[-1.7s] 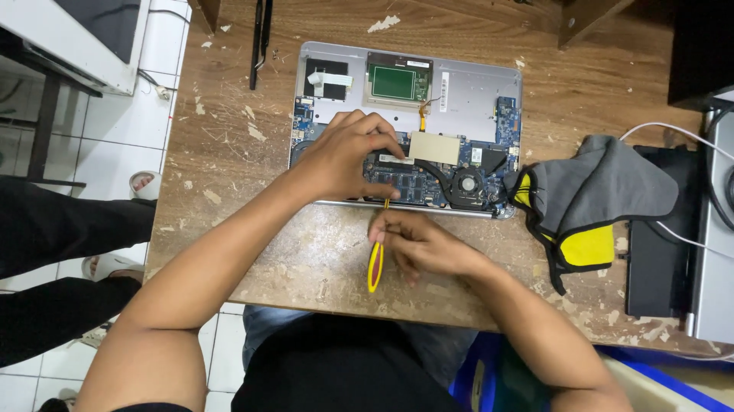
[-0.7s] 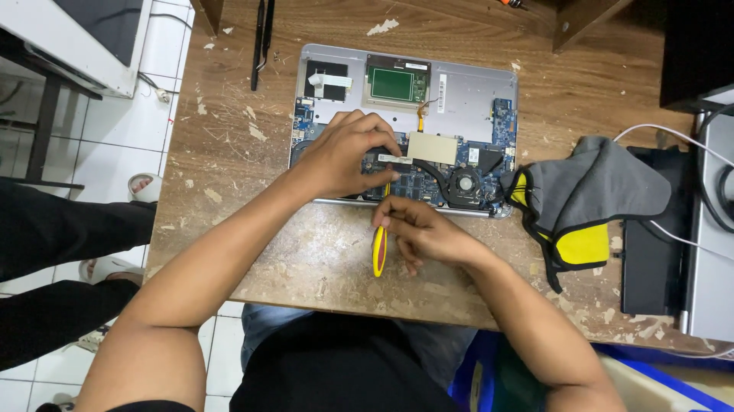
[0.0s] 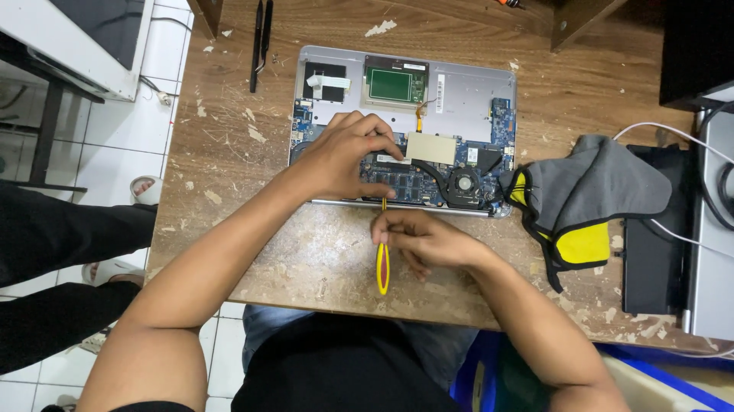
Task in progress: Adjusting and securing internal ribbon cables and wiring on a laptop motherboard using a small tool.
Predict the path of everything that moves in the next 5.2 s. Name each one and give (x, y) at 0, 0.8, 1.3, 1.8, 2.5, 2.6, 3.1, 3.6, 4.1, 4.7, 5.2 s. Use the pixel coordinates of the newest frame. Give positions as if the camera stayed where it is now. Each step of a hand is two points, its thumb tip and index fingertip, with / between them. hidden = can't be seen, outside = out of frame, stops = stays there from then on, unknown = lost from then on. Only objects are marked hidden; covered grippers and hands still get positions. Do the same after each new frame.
yellow and red toothbrush: (383, 244) (381, 223) (383, 239) (382, 250) (422, 221) (423, 198) (424, 199) (425, 185) (434, 187) (463, 185) (470, 185)
left hand: (389, 195)/(395, 163) (391, 174)/(392, 159) (390, 189)/(395, 162) (388, 202)/(394, 164) (388, 187)/(391, 161) (385, 186)/(392, 162) (366, 174)/(391, 163) stops
right hand: (383, 234)/(376, 241) (386, 218)/(376, 220) (384, 230)/(375, 238) (380, 241)/(372, 248) (415, 223)/(404, 229) (430, 213)/(412, 211) (427, 196)/(421, 195) (416, 189)/(424, 191) (426, 192)/(432, 194) (454, 190)/(463, 190) (459, 192)/(469, 190)

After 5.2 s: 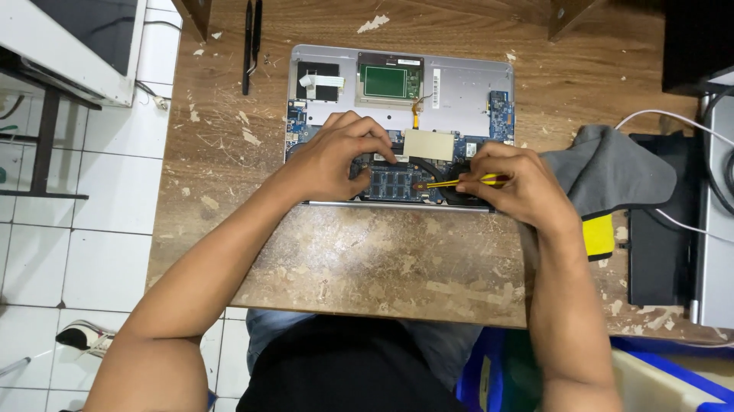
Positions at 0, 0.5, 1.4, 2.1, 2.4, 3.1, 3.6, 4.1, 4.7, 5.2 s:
yellow and red toothbrush: (469, 182) (432, 188) (428, 188) (467, 182) (469, 181) (434, 186) (421, 200) (378, 236) (367, 240) (370, 230)
left hand: (361, 174)/(388, 165) (363, 173)/(387, 163) (367, 160)/(389, 161) (370, 160)/(388, 159) (373, 159)/(389, 159) (375, 159)/(388, 158) (373, 166)/(389, 160) (374, 181)/(392, 162) (373, 179)/(390, 165) (380, 171)/(389, 163)
right hand: (458, 189)/(469, 187) (416, 196)/(428, 199) (414, 192)/(427, 195) (456, 188)/(459, 187) (461, 189)/(464, 187) (421, 192)/(427, 192) (409, 204)/(412, 200) (372, 231)/(380, 222) (362, 235)/(372, 227) (366, 224)/(379, 218)

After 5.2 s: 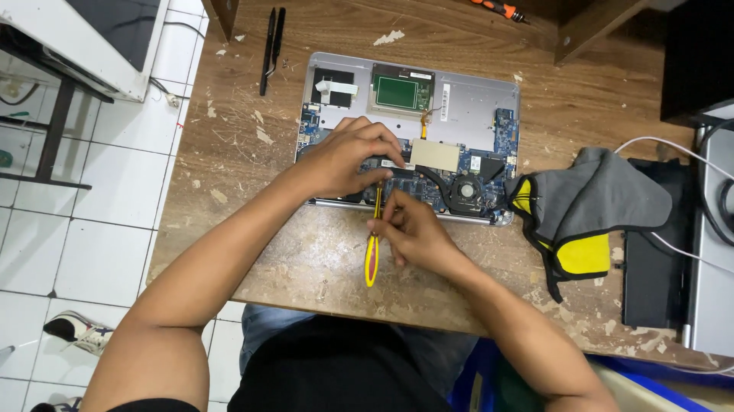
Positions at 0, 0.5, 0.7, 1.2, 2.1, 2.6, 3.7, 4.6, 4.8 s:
yellow and red toothbrush: (375, 232) (373, 235) (374, 250) (372, 246) (435, 219) (435, 207) (460, 204) (471, 204) (457, 205)
left hand: (389, 176)/(398, 168) (390, 183)/(397, 169) (386, 189)/(398, 171) (386, 189)/(398, 169) (394, 188)/(397, 166) (385, 202)/(396, 173) (400, 179)/(399, 166) (400, 172)/(398, 166) (402, 167)/(397, 165)
right hand: (371, 226)/(385, 222) (370, 232)/(383, 227) (371, 240)/(383, 235) (370, 242)/(383, 236) (422, 223)/(419, 202) (423, 209)/(419, 207) (447, 208)/(445, 207) (464, 212)/(461, 209) (447, 210)/(444, 208)

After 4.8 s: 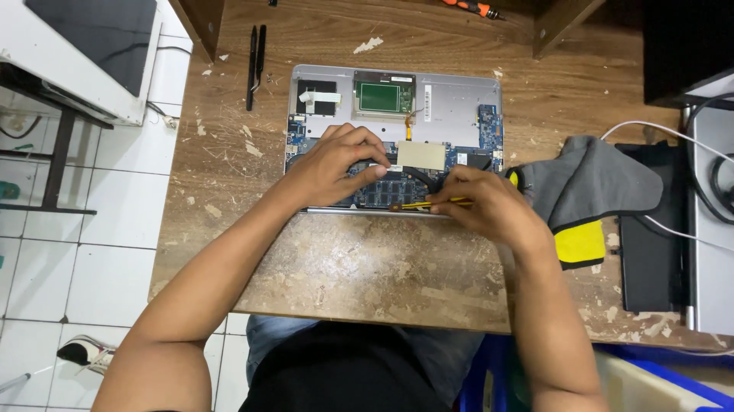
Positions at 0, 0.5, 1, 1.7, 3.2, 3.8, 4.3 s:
yellow and red toothbrush: (445, 204) (420, 207) (419, 179) (426, 178) (417, 180) (460, 180) (447, 179)
right hand: (436, 210)/(433, 207) (411, 212)/(408, 210) (405, 181)/(404, 182) (420, 183)/(416, 181) (404, 184)/(401, 184) (453, 186)/(450, 182) (436, 185)/(432, 178)

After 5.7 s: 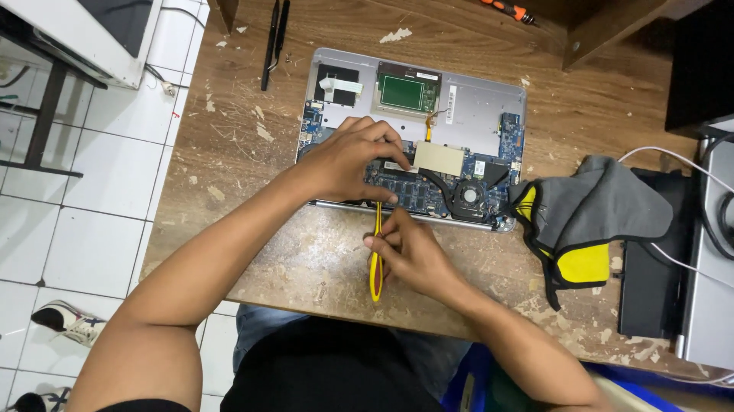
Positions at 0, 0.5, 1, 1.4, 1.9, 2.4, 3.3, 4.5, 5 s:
yellow and red toothbrush: (377, 247) (379, 252) (387, 226) (440, 198) (438, 185) (472, 188) (450, 209) (444, 207) (431, 207)
left hand: (390, 202)/(401, 172) (391, 204)/(402, 172) (397, 174)/(398, 164) (396, 170)/(397, 168) (395, 173)/(399, 168) (394, 168)/(400, 165) (392, 167)/(397, 165) (393, 167)/(397, 166) (396, 178)/(398, 164)
right hand: (367, 243)/(381, 236) (371, 247)/(383, 241) (378, 219)/(391, 217) (428, 200)/(421, 190) (426, 182)/(422, 184) (461, 189)/(458, 190) (443, 215)/(438, 213) (436, 212)/(433, 209) (420, 203)/(427, 201)

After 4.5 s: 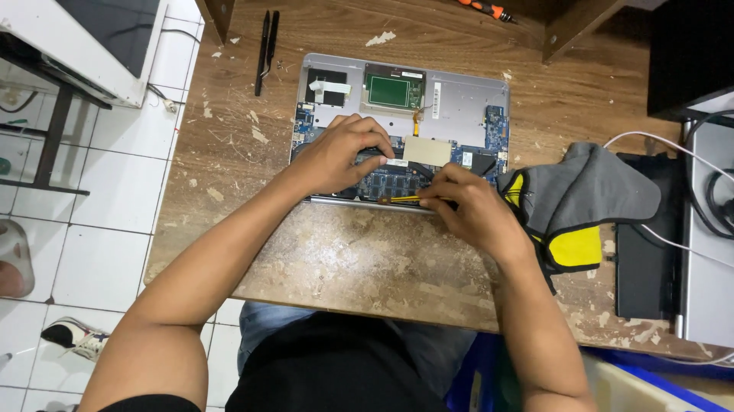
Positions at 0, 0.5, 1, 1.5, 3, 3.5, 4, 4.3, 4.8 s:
yellow and red toothbrush: (434, 198) (422, 199) (416, 212) (379, 232) (380, 240) (377, 228) stops
left hand: (382, 163)/(386, 161) (386, 173)/(387, 160) (387, 176)/(386, 160) (389, 186)/(389, 162) (388, 189)/(393, 163) (387, 180)/(392, 161) stops
right hand: (426, 203)/(423, 201) (411, 197)/(418, 194) (403, 208)/(416, 207) (369, 238)/(369, 234) (373, 254)/(375, 250) (374, 238)/(372, 239) stops

